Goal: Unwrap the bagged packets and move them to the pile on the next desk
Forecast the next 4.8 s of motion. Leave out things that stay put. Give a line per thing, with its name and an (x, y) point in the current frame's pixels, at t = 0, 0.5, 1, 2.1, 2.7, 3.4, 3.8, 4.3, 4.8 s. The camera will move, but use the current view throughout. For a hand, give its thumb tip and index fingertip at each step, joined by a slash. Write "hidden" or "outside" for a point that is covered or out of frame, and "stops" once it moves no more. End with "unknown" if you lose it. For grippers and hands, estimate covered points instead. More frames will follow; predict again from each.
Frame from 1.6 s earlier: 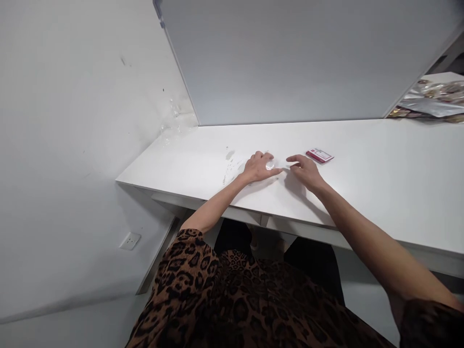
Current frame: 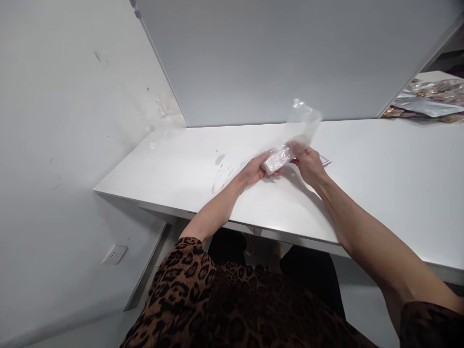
red and white packets: (325, 161) (325, 161) (325, 161) (325, 161) (325, 161) (325, 161) (311, 157) (314, 153) (310, 158)
red and white packets: (278, 160) (275, 157) (260, 150) (281, 164) (282, 166) stops
small clear plastic bag: (294, 137) (284, 141) (259, 151) (266, 160) (263, 151) (235, 164) (235, 160) stops
left hand: (270, 152)/(278, 150) (259, 142)/(270, 140) (253, 147)/(261, 143) (253, 144)/(262, 133) (241, 146)/(248, 138) (237, 150)/(221, 139) (292, 174)/(284, 167) (283, 172)/(282, 162) (279, 172)/(278, 165)
right hand: (293, 142)/(289, 146) (290, 140)/(288, 149) (273, 166)/(266, 173) (275, 159)/(283, 148) (271, 174)/(278, 160) (287, 158)/(287, 158) (304, 158)/(318, 151) (310, 160)/(321, 152) (310, 162)/(315, 158)

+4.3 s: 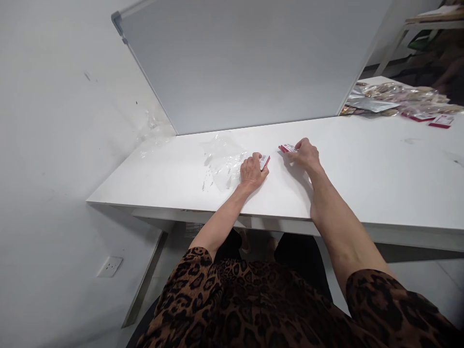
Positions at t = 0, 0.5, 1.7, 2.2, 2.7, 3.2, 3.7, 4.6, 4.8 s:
red and white packets: (264, 162) (262, 164) (264, 161) (279, 167) (293, 175) (291, 178) (311, 167) (356, 88) hidden
left hand: (263, 167)/(262, 158) (261, 168)/(259, 162) (261, 169)/(261, 163) (279, 171)/(275, 161) (275, 157)/(274, 162) (273, 158)/(272, 163) (272, 159)/(271, 164) (274, 164)/(273, 168) (275, 165)/(273, 170)

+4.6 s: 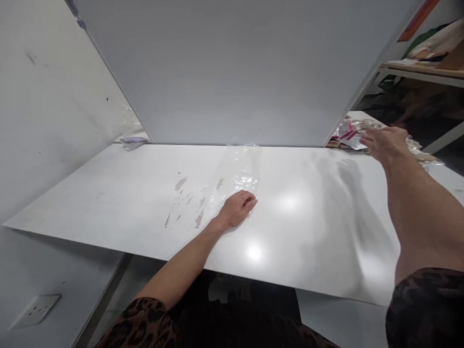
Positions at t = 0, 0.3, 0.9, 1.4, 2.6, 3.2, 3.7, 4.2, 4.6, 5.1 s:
small clear plastic bag: (239, 174) (239, 174) (239, 174) (239, 174) (239, 174) (239, 174) (239, 174) (126, 201) (102, 198) (102, 198)
purple packets: (133, 140) (133, 140) (133, 140) (133, 140) (133, 140) (135, 144) (194, 172) (209, 183) (209, 183) (216, 173)
large clear plastic wrap: (129, 139) (129, 139) (129, 139) (129, 139) (129, 139) (132, 148) (193, 176) (208, 187) (208, 187) (214, 168)
left hand: (254, 200)/(253, 204) (256, 201)/(254, 206) (235, 190)/(231, 185) (214, 218)/(212, 209) (129, 162)/(125, 153) (146, 154)/(143, 151) (205, 188)/(206, 182) (154, 212)/(153, 200) (180, 194)/(183, 177) (210, 164)/(211, 171)

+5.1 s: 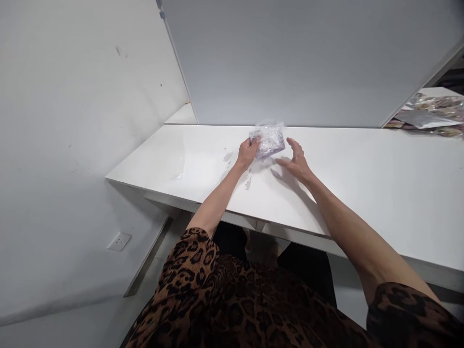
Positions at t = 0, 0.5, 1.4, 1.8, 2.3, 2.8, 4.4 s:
purple packets: (270, 142) (275, 162) (271, 163) (274, 158) (270, 152) (257, 147) hidden
large clear plastic wrap: (268, 138) (275, 153) (263, 158) (262, 147) (256, 143) (277, 154) hidden
left hand: (260, 137)/(260, 144) (269, 151)/(267, 151) (244, 145)/(253, 148) (259, 147)/(269, 149) (259, 146)/(272, 145) (236, 146)/(244, 140) unknown
right hand: (273, 160)/(284, 139) (286, 156)/(287, 140) (282, 152)/(288, 154) (286, 150)/(292, 149) (274, 157)/(276, 153) (313, 149)/(316, 149) unknown

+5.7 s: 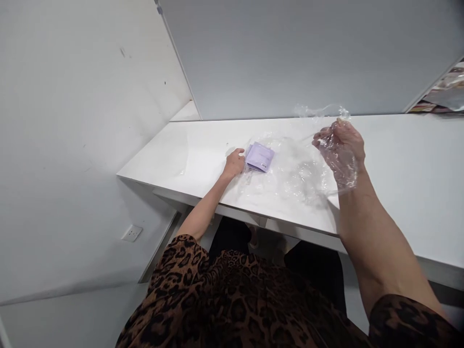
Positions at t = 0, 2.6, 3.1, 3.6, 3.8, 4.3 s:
purple packets: (260, 157) (257, 168) (257, 168) (257, 168) (256, 168) (265, 163)
large clear plastic wrap: (304, 164) hidden (168, 160) (175, 163) (168, 155) (168, 155)

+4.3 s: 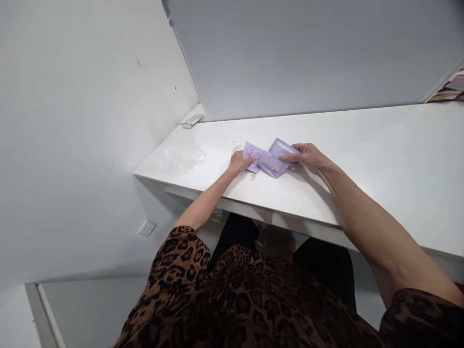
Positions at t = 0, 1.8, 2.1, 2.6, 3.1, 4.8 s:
purple packets: (271, 159) hidden (424, 173) outside hidden hidden
left hand: (255, 158)/(252, 156) (289, 138)/(283, 137) (289, 141)/(283, 139) (293, 145)/(287, 142) (295, 149)/(289, 144) (197, 136)/(194, 130)

